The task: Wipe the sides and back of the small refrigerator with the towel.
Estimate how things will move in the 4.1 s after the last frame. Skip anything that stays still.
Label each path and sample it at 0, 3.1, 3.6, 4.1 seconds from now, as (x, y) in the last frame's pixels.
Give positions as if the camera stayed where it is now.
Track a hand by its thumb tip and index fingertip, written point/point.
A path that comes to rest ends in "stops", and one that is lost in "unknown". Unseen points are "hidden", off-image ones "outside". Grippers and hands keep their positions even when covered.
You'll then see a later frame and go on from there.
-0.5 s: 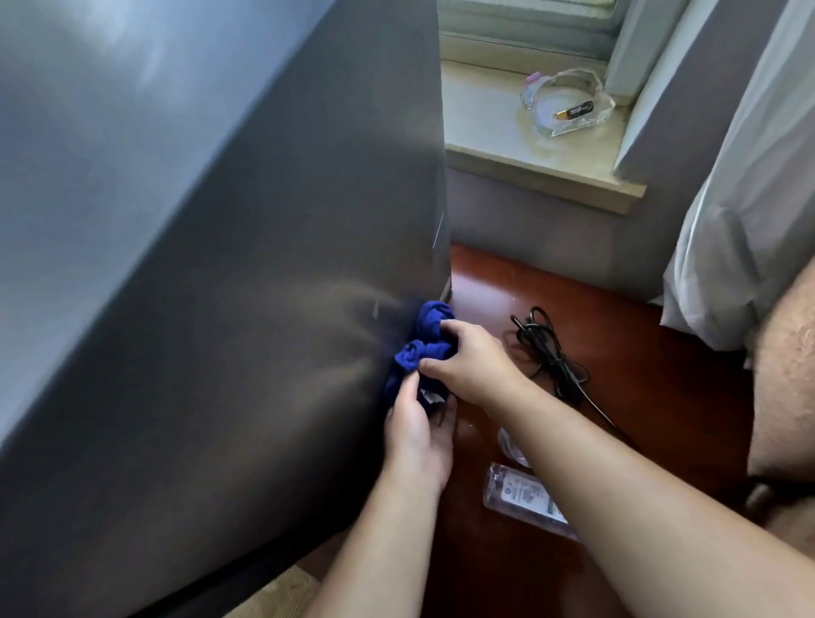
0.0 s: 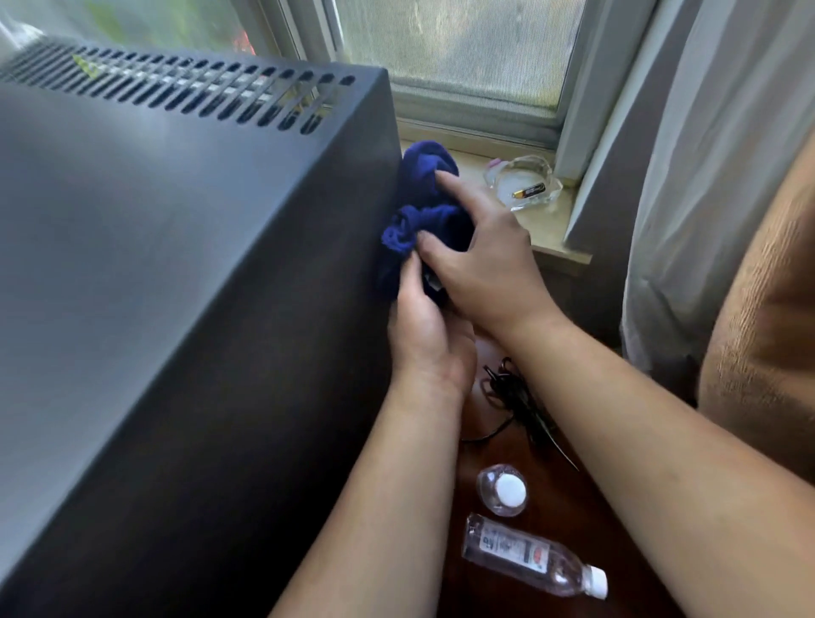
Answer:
blue towel: (424, 217) (407, 372) (429, 303) (358, 509)
right hand: (422, 244)/(438, 188) (399, 394)/(414, 341) (427, 309)/(427, 256) (371, 503)/(365, 474)

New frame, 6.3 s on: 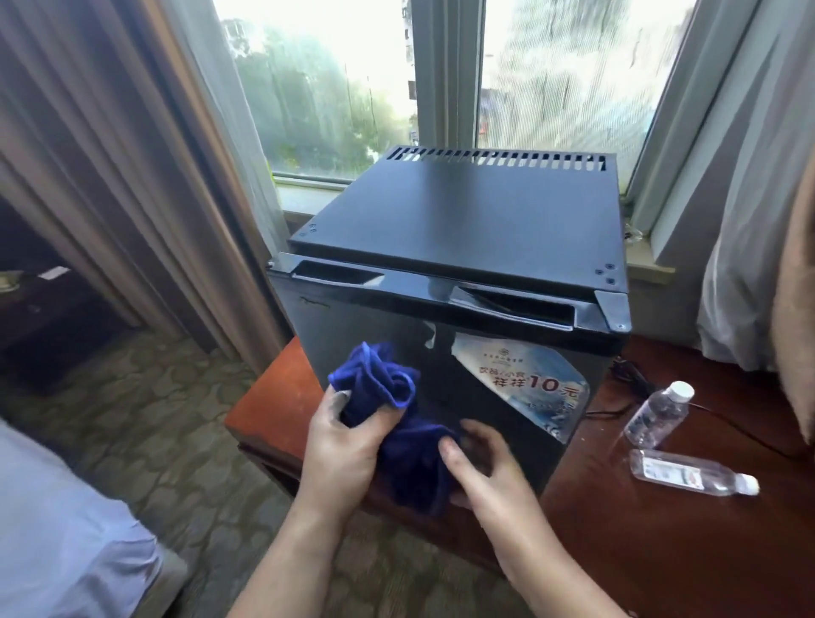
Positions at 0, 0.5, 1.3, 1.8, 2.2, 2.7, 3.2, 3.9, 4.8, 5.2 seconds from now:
blue towel: (395, 427) (406, 372) (311, 453) (270, 438) (238, 332) (261, 333) (298, 376) (265, 285) (321, 411) (322, 404)
left hand: (406, 398)/(392, 380) (405, 389)/(409, 347) (278, 488)/(300, 451) (257, 400)/(302, 434) (224, 341)/(264, 320) (261, 352)/(266, 338) (283, 389)/(286, 387) (270, 297)/(274, 283) (310, 403)/(331, 402) (319, 393)/(328, 399)
right hand: (438, 437)/(450, 419) (410, 402)/(404, 388) (303, 465)/(321, 440) (264, 448)/(279, 416) (225, 350)/(268, 329) (252, 348)/(268, 333) (295, 391)/(311, 383) (238, 295)/(238, 312) (302, 412)/(303, 433) (308, 411)/(308, 420)

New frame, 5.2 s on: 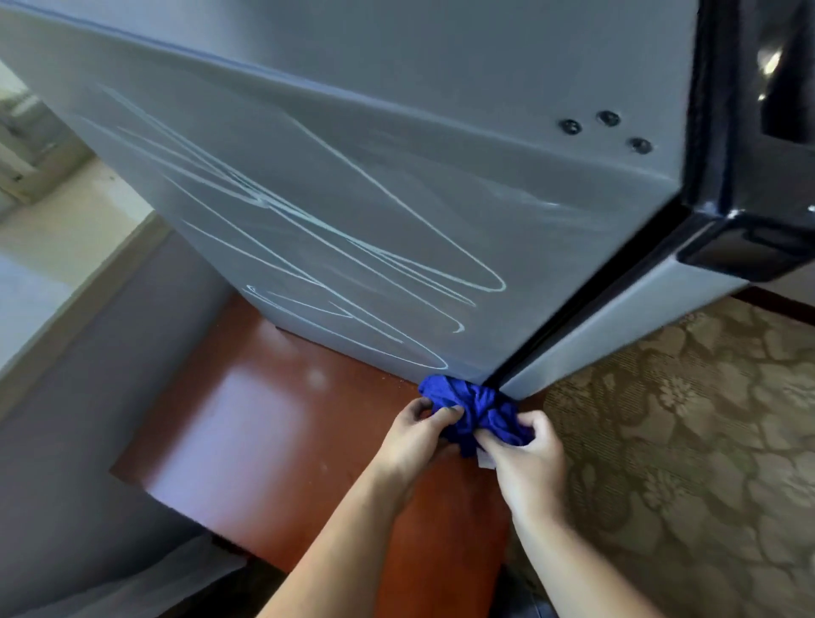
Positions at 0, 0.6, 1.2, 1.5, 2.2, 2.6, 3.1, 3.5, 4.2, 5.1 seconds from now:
blue towel: (474, 412) (328, 273) (109, 123) (278, 268) (365, 301) (418, 271) (49, 128) (243, 238) outside (381, 351)
left hand: (462, 413)/(454, 408) (303, 263)/(306, 256) (106, 164)/(63, 126) (321, 329)/(258, 286) (377, 311)/(311, 266) (454, 287)/(389, 263) (101, 155)/(10, 122) (307, 286)/(262, 258) outside (416, 348)/(313, 342)
right hand: (481, 437)/(505, 430) (320, 302)/(377, 283) (151, 170)/(154, 68) (396, 304)/(355, 235) (446, 320)/(361, 207) (503, 258)/(417, 195) (72, 111)/outside (312, 260)/(212, 250) outside (374, 366)/(340, 373)

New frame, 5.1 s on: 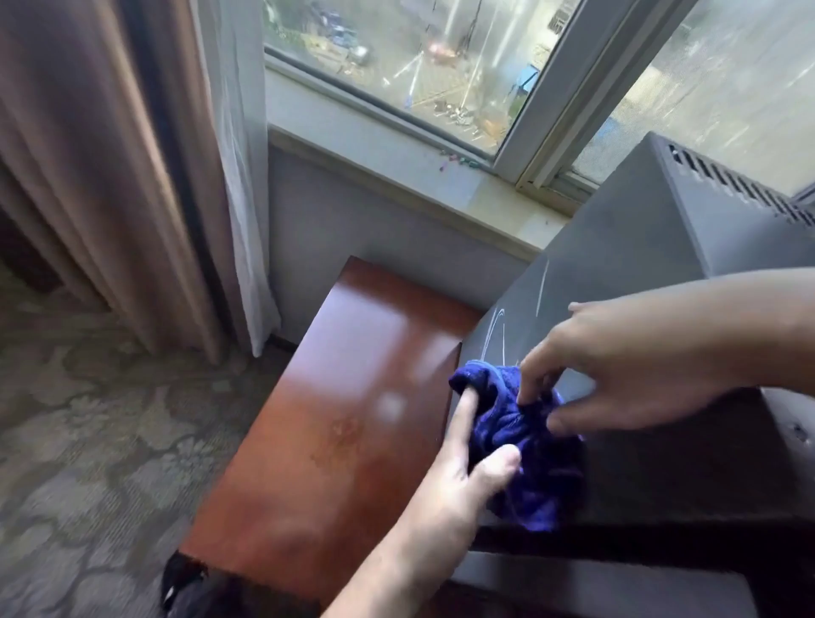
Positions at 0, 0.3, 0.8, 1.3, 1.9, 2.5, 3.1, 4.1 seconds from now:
blue towel: (522, 440) (513, 483) (509, 345) (500, 291) (458, 462) (430, 506) (591, 462) (457, 394)
left hand: (523, 474)/(497, 389) (526, 514)/(487, 436) (512, 352)/(479, 309) (521, 301)/(503, 281) (464, 481)/(460, 442) (435, 520)/(439, 494) (594, 473)/(592, 427) (466, 413)/(461, 379)
right hand: (533, 430)/(506, 410) (542, 338)/(519, 326) (506, 232)/(489, 236) (560, 226)/(533, 204) (450, 480)/(432, 491) (423, 527)/(407, 533) (572, 530)/(530, 511) (471, 402)/(458, 395)

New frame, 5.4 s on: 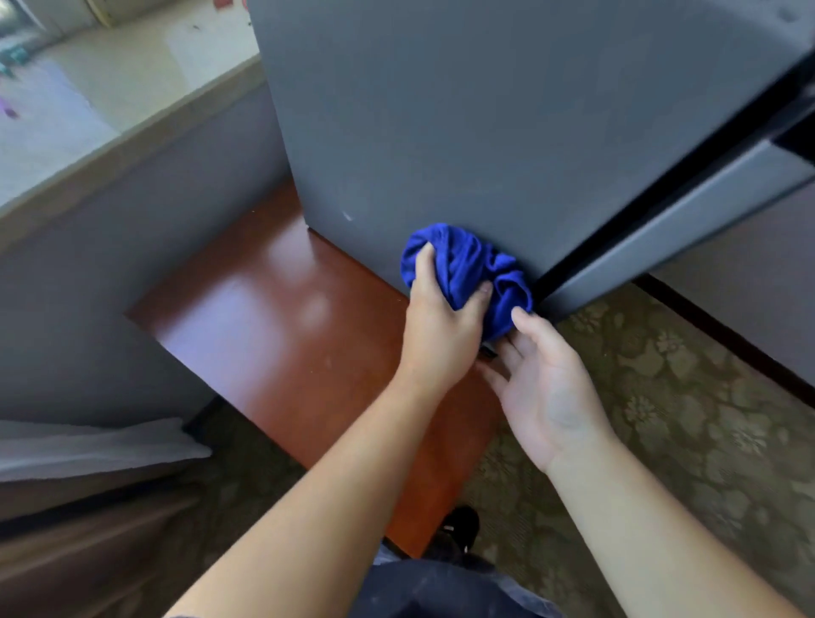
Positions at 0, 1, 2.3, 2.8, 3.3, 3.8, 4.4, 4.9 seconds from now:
blue towel: (467, 278) (327, 233) outside outside (307, 18) (354, 136) (333, 74) (433, 323)
left hand: (497, 292)/(456, 254) (332, 220)/(326, 202) outside outside outside (317, 74)/(311, 41) (320, 37)/outside (428, 302)/(435, 280)
right hand: (518, 319)/(499, 294) (343, 227)/(339, 220) outside outside outside (340, 62)/(310, 30) (329, 32)/outside (450, 319)/(428, 279)

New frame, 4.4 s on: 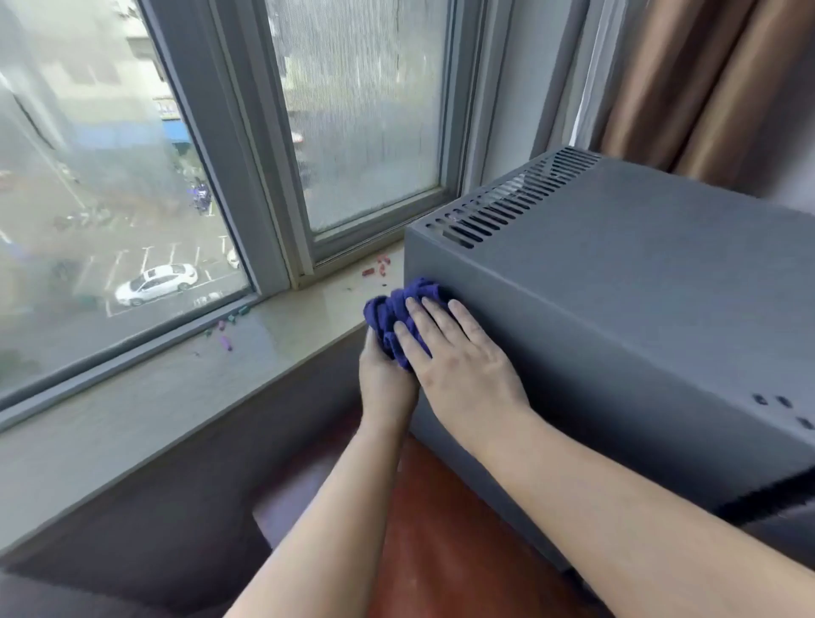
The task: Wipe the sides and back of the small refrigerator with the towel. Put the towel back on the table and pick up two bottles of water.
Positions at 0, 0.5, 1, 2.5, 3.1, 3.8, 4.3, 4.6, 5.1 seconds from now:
blue towel: (404, 321) (469, 528) (505, 514) (617, 264) (650, 277) (623, 415) stops
clear water bottle with white cap: hidden hidden hidden hidden hidden (636, 311) (616, 291) (639, 306) (772, 284)
clear water bottle with white cap: hidden hidden hidden hidden (635, 331) (635, 331) (599, 330) (623, 333) (772, 306)
left hand: (412, 344)/(404, 324) (468, 519)/(475, 496) (550, 514)/(535, 494) (716, 243)/(688, 222) (803, 234)/(768, 236) (644, 318)/(617, 305) (615, 298)/(611, 283) (636, 306)/(627, 292) (780, 282)/(768, 258)
right hand: (425, 367)/(401, 324) (488, 541)/(468, 496) (565, 582)/(567, 511) (760, 260)/(731, 237) (770, 255)/(777, 247) (676, 324)/(664, 321) (606, 307)/(604, 310) (622, 309)/(618, 311) (776, 289)/(759, 279)

